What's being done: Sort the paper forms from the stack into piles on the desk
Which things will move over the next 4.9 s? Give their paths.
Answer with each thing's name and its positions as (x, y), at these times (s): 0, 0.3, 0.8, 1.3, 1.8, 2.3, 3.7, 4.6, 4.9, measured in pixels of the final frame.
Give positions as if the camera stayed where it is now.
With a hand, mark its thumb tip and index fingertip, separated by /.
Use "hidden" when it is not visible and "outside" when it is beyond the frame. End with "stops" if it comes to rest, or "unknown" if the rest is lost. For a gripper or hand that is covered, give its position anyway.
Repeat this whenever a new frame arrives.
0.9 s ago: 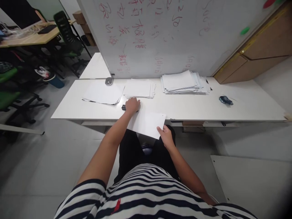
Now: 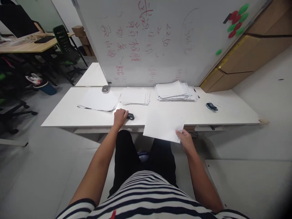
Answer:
set of white paper sheets: (163, 126) (162, 125) (168, 89) stops
set of white paper sheets: (134, 95) (134, 95) (134, 95) (134, 95) (136, 97) (137, 94) (141, 92) (145, 126) (144, 130)
left hand: (127, 112)/(126, 114) (127, 111)/(126, 115) (127, 110)/(126, 114) (125, 109)/(125, 113) (126, 109)/(125, 112) (125, 110)/(125, 113) (125, 109)/(125, 112) (127, 128)/(135, 128) (134, 130)/(135, 129)
right hand: (176, 130)/(175, 129) (174, 130)/(173, 128) (179, 87)/(180, 88) (140, 103)/(141, 97) (141, 101)/(141, 101) (139, 104)/(142, 99) (145, 99)/(144, 99) (158, 134)/(154, 131) (159, 137)/(153, 134)

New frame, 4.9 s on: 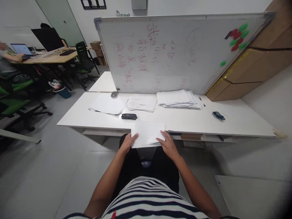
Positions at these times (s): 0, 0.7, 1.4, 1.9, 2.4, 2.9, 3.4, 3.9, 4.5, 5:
set of white paper sheets: (148, 134) (156, 121) (154, 128) (147, 131) (146, 131) (146, 132) (146, 131) (162, 126) (171, 99) (172, 99)
left hand: (138, 133)/(138, 133) (142, 124)/(143, 120) (132, 118)/(130, 113) (131, 120)/(131, 117) (136, 110)/(136, 111) (139, 113)/(137, 113) (135, 116)/(133, 113) (134, 121)/(132, 115) stops
right hand: (162, 142)/(156, 139) (167, 126)/(167, 121) (163, 133)/(163, 132) (155, 134)/(155, 132) (153, 135)/(154, 133) (152, 136)/(153, 133) (155, 137)/(154, 135) (172, 131)/(172, 130) (174, 96)/(181, 90) (145, 110)/(145, 108)

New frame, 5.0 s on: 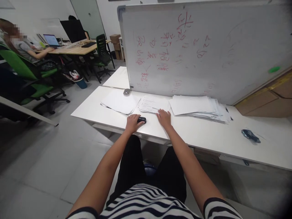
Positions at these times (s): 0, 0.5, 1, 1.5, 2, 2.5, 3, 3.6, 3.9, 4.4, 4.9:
set of printed paper forms: (154, 105) (154, 107) (152, 106) (155, 123) (161, 146) (165, 153) (173, 136) (166, 129) (168, 134) (165, 135) (167, 145)
left hand: (144, 122)/(141, 116) (144, 122)/(141, 116) (144, 122)/(140, 116) (141, 120)/(138, 114) (144, 135)/(148, 135) (151, 139)/(151, 139) (157, 129)/(154, 127) (153, 128)/(154, 128) (153, 132)/(155, 132) (150, 134)/(152, 135) (146, 126)/(145, 121)
right hand: (158, 114)/(157, 111) (159, 115)/(157, 114) (160, 113)/(159, 111) (167, 131)/(163, 127) (174, 158)/(168, 152) (185, 162)/(189, 153) (184, 139)/(183, 134) (176, 134)/(176, 130) (175, 140)/(175, 137) (172, 143)/(170, 143) (179, 156)/(176, 153)

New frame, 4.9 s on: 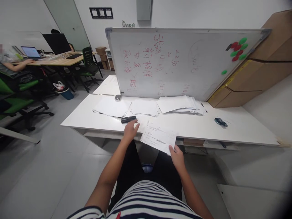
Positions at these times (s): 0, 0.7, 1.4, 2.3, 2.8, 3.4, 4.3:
black stapler: (129, 119) (134, 123) (137, 127) (135, 125) (135, 125) (135, 126) (136, 123)
set of printed paper forms: (159, 137) (155, 134) (150, 137) (150, 138) (150, 138) (149, 138) (153, 135)
left hand: (139, 124)/(138, 120) (136, 125)/(134, 121) (141, 119)/(138, 114) (145, 118)/(141, 113) (146, 120)/(141, 115) (146, 118)/(141, 115) (139, 125)/(135, 123)
right hand: (170, 145)/(168, 144) (166, 142)/(164, 141) (162, 143)/(159, 142) (160, 146)/(157, 148) (161, 145)/(158, 146) (159, 146)/(157, 148) (164, 145)/(162, 147)

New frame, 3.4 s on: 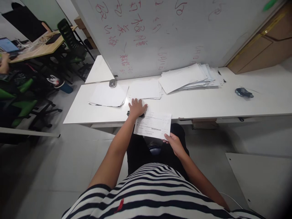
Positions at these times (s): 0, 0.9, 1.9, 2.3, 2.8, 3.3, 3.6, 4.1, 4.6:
set of printed paper forms: (153, 125) (156, 123) (181, 109) (179, 76) (182, 77) (185, 76) (185, 76) (189, 75) (189, 76)
left hand: (146, 104)/(141, 100) (140, 113)/(136, 111) (140, 110)/(135, 110) stops
right hand: (165, 134)/(163, 135) (170, 132)/(167, 133) (193, 119)/(191, 121) (194, 80)/(200, 74) (162, 90)/(160, 85) (167, 85)/(170, 80) (164, 86)/(168, 80) (172, 81)/(174, 79) (168, 83)/(171, 80)

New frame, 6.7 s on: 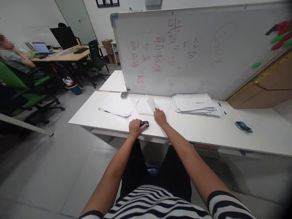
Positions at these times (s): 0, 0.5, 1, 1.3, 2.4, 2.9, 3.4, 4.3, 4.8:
set of white paper sheets: (152, 105) (150, 107) (161, 123) (166, 147) (172, 120) (168, 116) (159, 124) (165, 140) (156, 142)
left hand: (146, 124)/(141, 123) (146, 124)/(141, 123) (145, 123)/(142, 120) (153, 139)/(151, 136) (167, 131)/(162, 121) (165, 123)/(161, 117) (161, 129)/(158, 124) (142, 119)/(142, 125) (144, 120)/(143, 125)
right hand: (155, 112)/(155, 110) (155, 112)/(157, 114) (172, 122)/(169, 121) (178, 151)/(174, 149) (191, 135)/(191, 128) (177, 126)/(179, 123) (179, 136)/(190, 129) (177, 150)/(174, 148) (170, 148)/(166, 146)

